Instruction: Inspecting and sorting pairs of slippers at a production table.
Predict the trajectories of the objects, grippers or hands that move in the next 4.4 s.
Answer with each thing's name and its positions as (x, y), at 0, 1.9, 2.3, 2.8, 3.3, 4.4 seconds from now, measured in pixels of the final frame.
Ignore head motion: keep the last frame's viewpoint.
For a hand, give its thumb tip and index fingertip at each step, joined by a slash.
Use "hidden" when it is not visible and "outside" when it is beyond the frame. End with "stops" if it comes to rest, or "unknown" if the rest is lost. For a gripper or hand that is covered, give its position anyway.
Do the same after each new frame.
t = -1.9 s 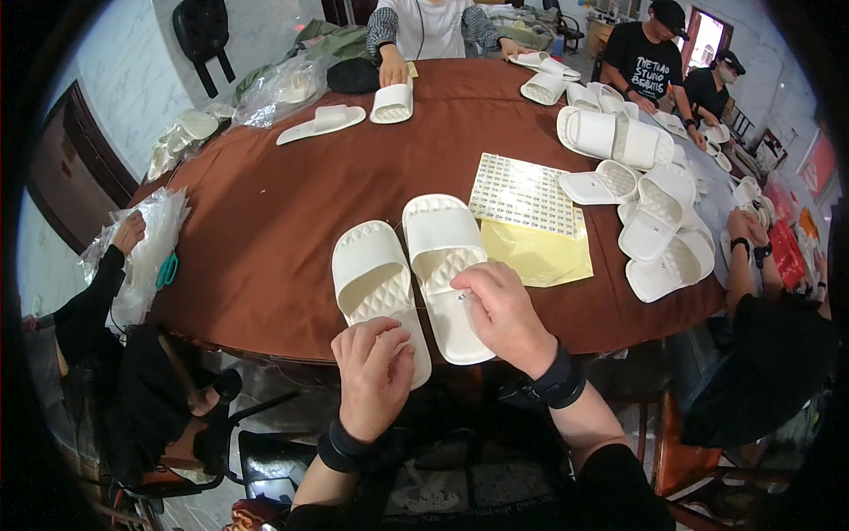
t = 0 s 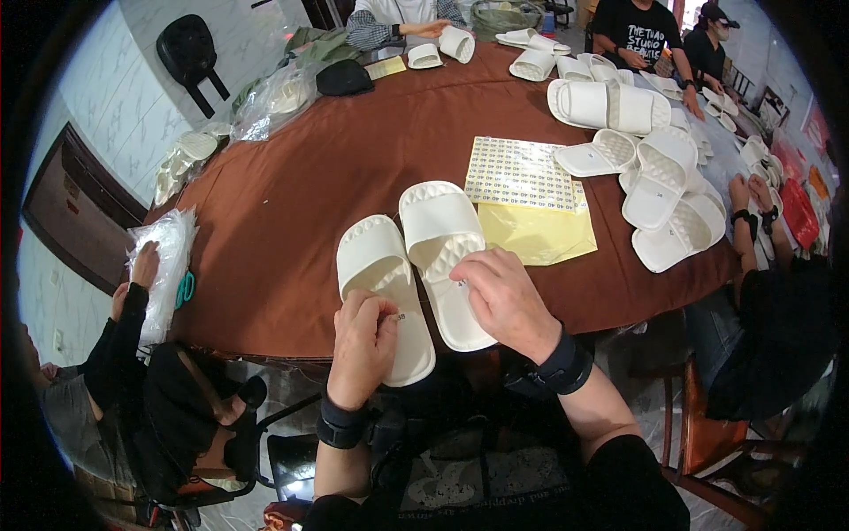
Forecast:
left hand: (391, 321)/(391, 312) (374, 326)/(374, 319) (374, 326)/(371, 318) (374, 324)/(374, 318) (372, 351)/(380, 329) (303, 337)/(339, 316)

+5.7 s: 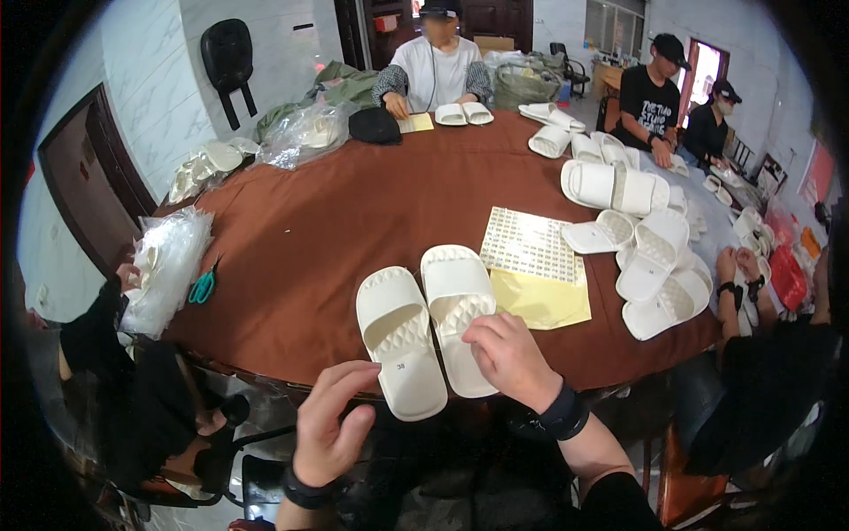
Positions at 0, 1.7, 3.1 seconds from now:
white slide slipper, left foot: (399, 342) (399, 342) (623, 233)
white slide slipper, right foot: (462, 316) (462, 316) (670, 233)
left hand: (371, 407)/(373, 374) (197, 431)/(183, 409) (210, 272)/(217, 271)
right hand: (483, 345)/(471, 338) (472, 294)/(457, 284) (632, 238)/(638, 224)

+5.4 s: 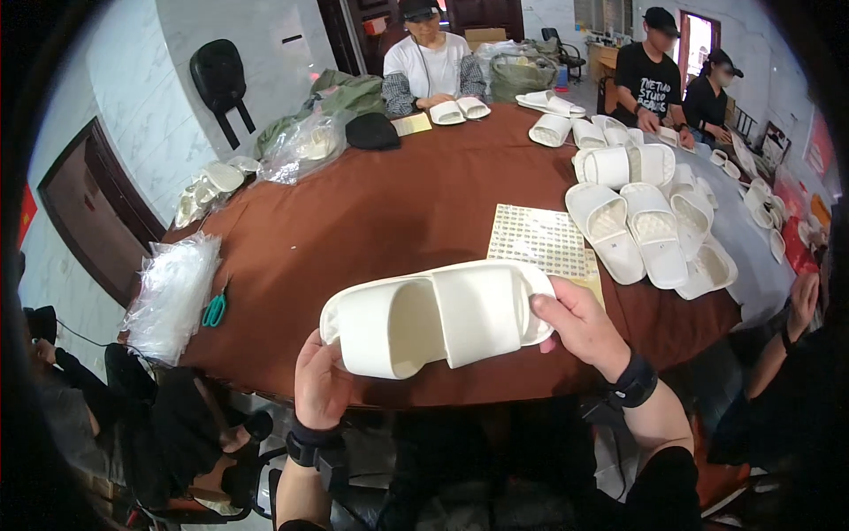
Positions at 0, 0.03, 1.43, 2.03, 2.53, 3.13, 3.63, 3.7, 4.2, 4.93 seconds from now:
white slide slipper, left foot: (471, 312) (472, 314) (474, 316) (433, 288) (400, 291) (405, 341) stops
white slide slipper, right foot: (391, 325) (393, 327) (413, 352) (438, 360) (443, 352) (472, 331) stops
left hand: (341, 339)/(345, 315) (341, 341)/(345, 317) (414, 340)/(412, 312) (407, 333)/(419, 309) (388, 311)/(418, 301) (404, 352)/(426, 345) (431, 408)/(435, 397) (431, 408)/(433, 398) (421, 405)/(420, 393) (457, 412)/(463, 390)
right hand: (532, 301)/(514, 296) (534, 301)/(517, 298) (529, 354)/(522, 315) (532, 333)/(521, 300) (489, 392)/(481, 333) (497, 328)/(492, 299) (478, 361)/(465, 350) (477, 362)/(463, 352) (480, 360)/(468, 350) (478, 371)/(456, 354)

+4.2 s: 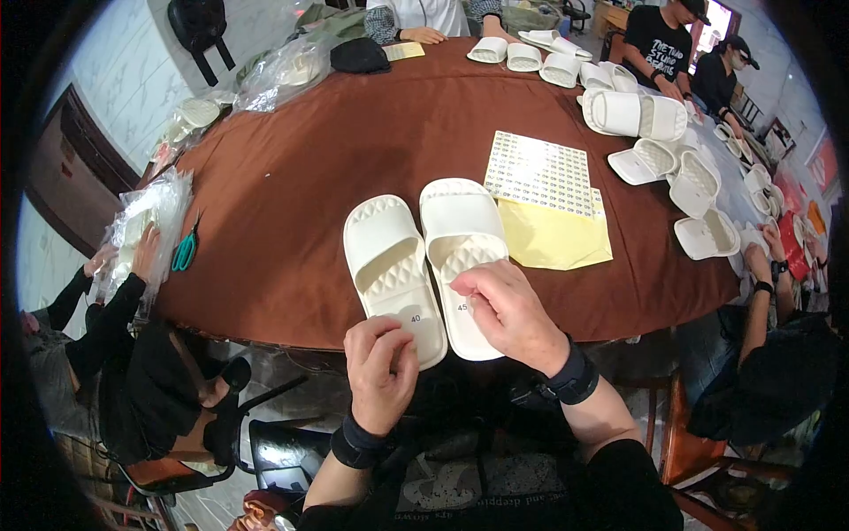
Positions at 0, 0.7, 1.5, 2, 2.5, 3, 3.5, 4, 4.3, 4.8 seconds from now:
left hand: (406, 348)/(406, 335) (447, 358)/(456, 332) stops
right hand: (476, 298)/(463, 286) (473, 311)/(450, 290) (477, 306)/(453, 287) (468, 304)/(441, 283) (467, 297)/(448, 273) (462, 300)/(443, 282) (475, 300)/(460, 278) (467, 301)/(451, 286) (483, 297)/(470, 276) (495, 292)/(484, 276)

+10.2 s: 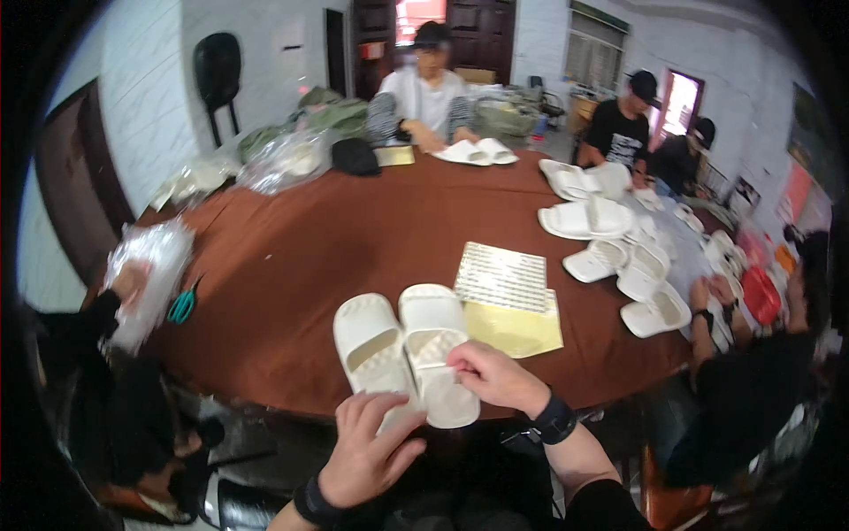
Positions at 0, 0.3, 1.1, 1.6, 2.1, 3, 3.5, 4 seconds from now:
white slide slipper, right foot: (438, 353) (438, 353) (438, 353) (438, 353) (438, 353) (435, 358) (434, 368) (437, 372)
left hand: (418, 452)/(420, 425) outside outside outside (396, 498)/(402, 492) (347, 364)/(336, 335) (344, 365)/(337, 335) (339, 365)/(334, 334)
right hand: (459, 373)/(453, 363) (453, 373)/(449, 363) (454, 374)/(450, 365) (455, 373)/(451, 364) (455, 376)/(452, 367) (437, 342)/(425, 308) (433, 342)/(419, 318) (417, 360)/(385, 350)

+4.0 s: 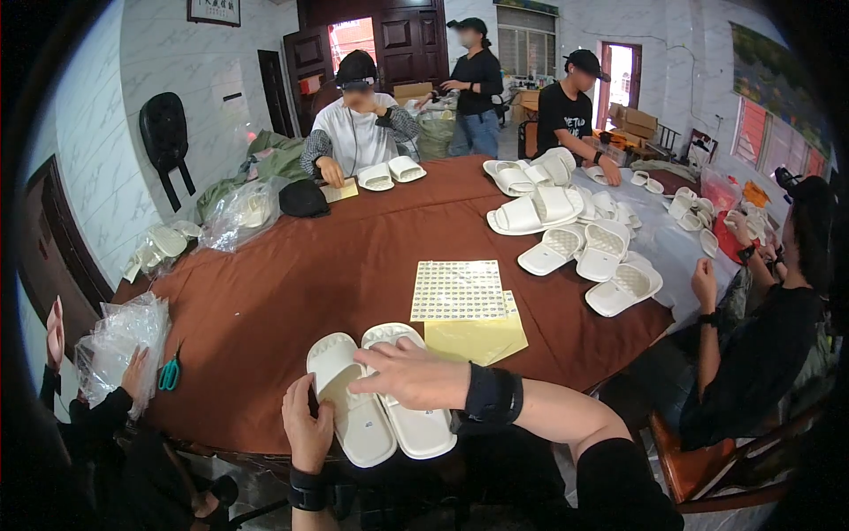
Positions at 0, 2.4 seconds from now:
left hand: (321, 404)/(309, 376) (334, 396)/(329, 388)
right hand: (388, 387)/(356, 383) (598, 269)/(578, 266)

